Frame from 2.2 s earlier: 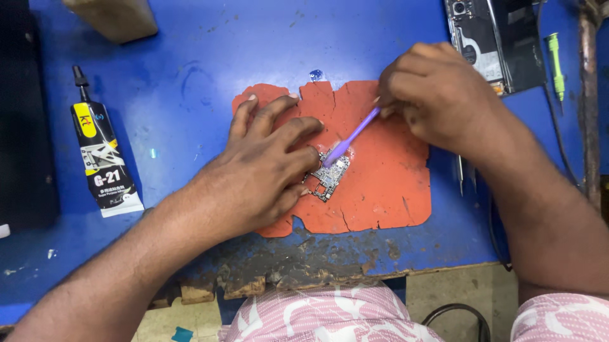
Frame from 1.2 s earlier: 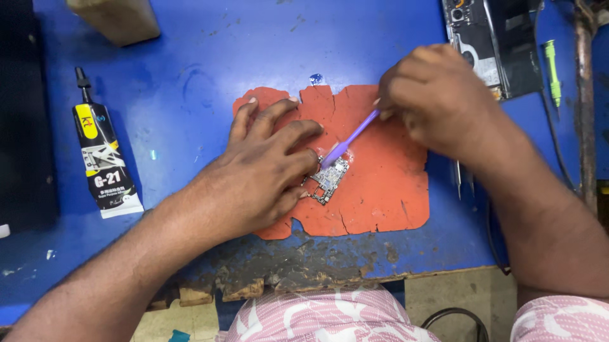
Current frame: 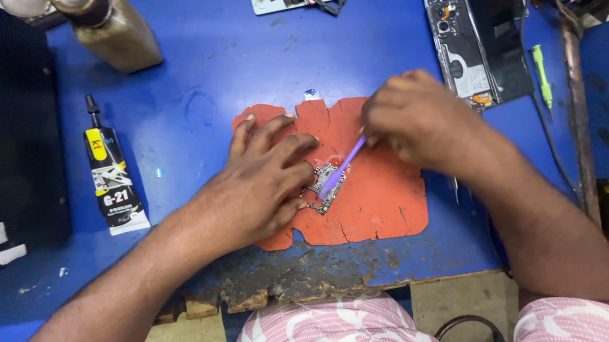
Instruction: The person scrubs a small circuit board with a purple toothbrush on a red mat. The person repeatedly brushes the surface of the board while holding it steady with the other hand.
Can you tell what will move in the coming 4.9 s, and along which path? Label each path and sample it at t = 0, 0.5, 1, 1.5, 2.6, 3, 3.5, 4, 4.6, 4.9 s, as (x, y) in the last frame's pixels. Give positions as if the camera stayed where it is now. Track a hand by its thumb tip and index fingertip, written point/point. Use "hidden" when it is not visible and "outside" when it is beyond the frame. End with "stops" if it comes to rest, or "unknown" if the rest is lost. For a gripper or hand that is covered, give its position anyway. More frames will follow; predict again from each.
purple toothbrush: (349, 159) (355, 151) (350, 165) (360, 148) (349, 167) (347, 172) (364, 147) (347, 166) (366, 140) (366, 146)
right hand: (395, 139)/(380, 140) (389, 132)/(377, 134) (399, 147)/(383, 144) (389, 131)/(376, 131) (396, 146)/(384, 140) (391, 143)/(382, 144) (384, 133)/(378, 129) (396, 148)/(381, 142) (386, 126)/(378, 121) (385, 133)/(379, 129)

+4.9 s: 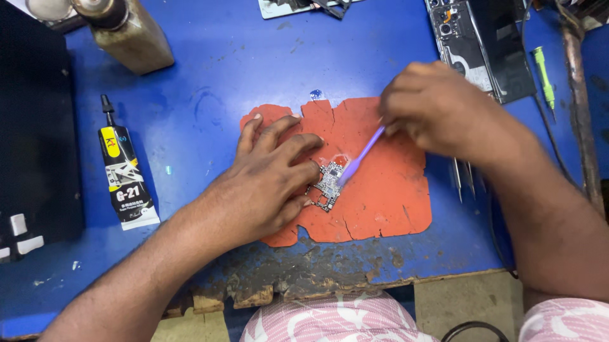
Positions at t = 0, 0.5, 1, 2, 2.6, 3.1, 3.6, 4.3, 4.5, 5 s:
purple toothbrush: (370, 145) (347, 161) (363, 135) (362, 139) (354, 155) (361, 144) (351, 165) (351, 170) (359, 154) (344, 171)
right hand: (390, 132)/(383, 128) (391, 138)/(378, 135) (389, 122)/(384, 123) (386, 126)/(383, 125) (399, 140)/(383, 138) (391, 130)/(380, 128) (401, 145)/(386, 141) (402, 149)/(385, 146) (394, 140)/(378, 134) (394, 143)/(380, 145)

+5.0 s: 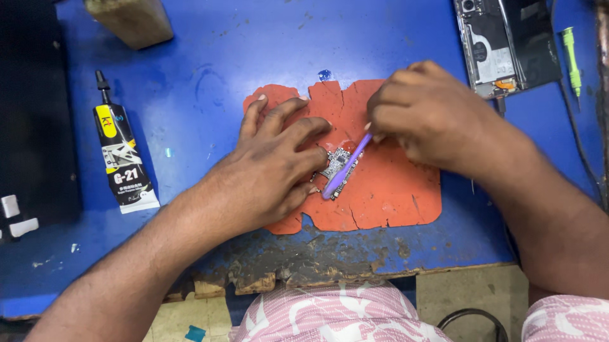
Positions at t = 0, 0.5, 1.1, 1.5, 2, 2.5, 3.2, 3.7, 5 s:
purple toothbrush: (355, 156) (374, 120) (366, 135) (374, 119) (352, 146) (364, 128) (350, 148) (369, 128) (380, 128)
right hand: (409, 128)/(396, 130) (399, 109)/(399, 104) (402, 123)/(388, 120) (401, 110)/(399, 107) (401, 118)/(390, 119) (393, 112)/(385, 112) (402, 123)/(389, 125) (408, 114)/(404, 115) (404, 114)/(400, 108)

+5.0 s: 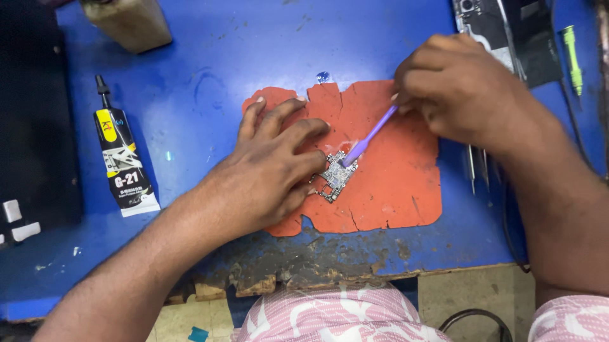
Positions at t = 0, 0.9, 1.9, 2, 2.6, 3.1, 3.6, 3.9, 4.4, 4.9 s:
purple toothbrush: (379, 127) (362, 135) (359, 142) (377, 121) (363, 139) (368, 128) (356, 148) (351, 152) (373, 120) (353, 148)
right hand: (403, 113)/(398, 107) (404, 127)/(392, 122) (413, 125)/(400, 123) (406, 110)/(395, 107) (411, 129)/(392, 122) (400, 113)/(389, 112) (409, 130)/(394, 129) (400, 124)/(388, 124) (398, 109)/(395, 107) (400, 118)/(390, 119)

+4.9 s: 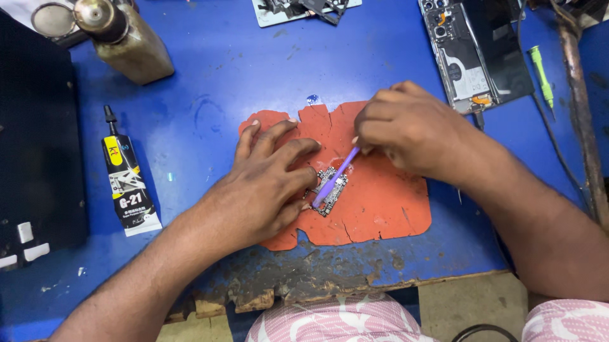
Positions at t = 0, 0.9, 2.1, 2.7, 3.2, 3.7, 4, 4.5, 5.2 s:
purple toothbrush: (344, 165) (358, 143) (347, 171) (347, 173) (354, 169) (363, 149) (361, 143) (343, 167) (350, 159)
right hand: (387, 137)/(377, 138) (387, 130)/(377, 130) (397, 148)/(383, 148) (400, 155)/(380, 149) (401, 155)/(381, 151) (392, 133)/(378, 133) (385, 131)/(382, 131) (389, 140)/(378, 144) (390, 141)/(374, 141)

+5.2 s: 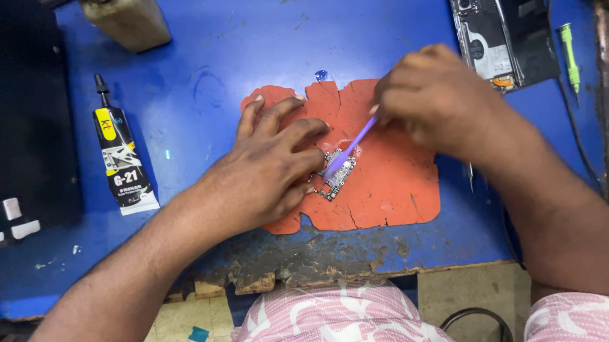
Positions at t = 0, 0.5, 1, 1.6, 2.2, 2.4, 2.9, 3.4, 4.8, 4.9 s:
purple toothbrush: (359, 139) (355, 146) (370, 138) (356, 163) (367, 121) (385, 99) (390, 106) (385, 120) (363, 155) (362, 159)
small circuit board: (334, 175) (332, 174) (333, 174) (333, 172) (334, 173) (337, 170) (335, 171) (337, 174) (332, 188) (332, 188)
left hand: (301, 187)/(315, 167) (302, 190)/(315, 167) (303, 186)/(315, 168) (306, 189)/(317, 166) (307, 189)/(327, 152) (305, 180)/(316, 159) (327, 207)/(305, 155) (308, 187)/(310, 160) (303, 179)/(328, 152) (302, 179)/(327, 151)
right hand: (402, 121)/(386, 120) (409, 130)/(392, 124) (404, 125)/(390, 120) (411, 141)/(394, 137) (398, 112)/(391, 105) (406, 92)/(408, 79) (413, 99)/(416, 74) (400, 112)/(409, 89) (379, 142)/(381, 125) (380, 150)/(384, 128)

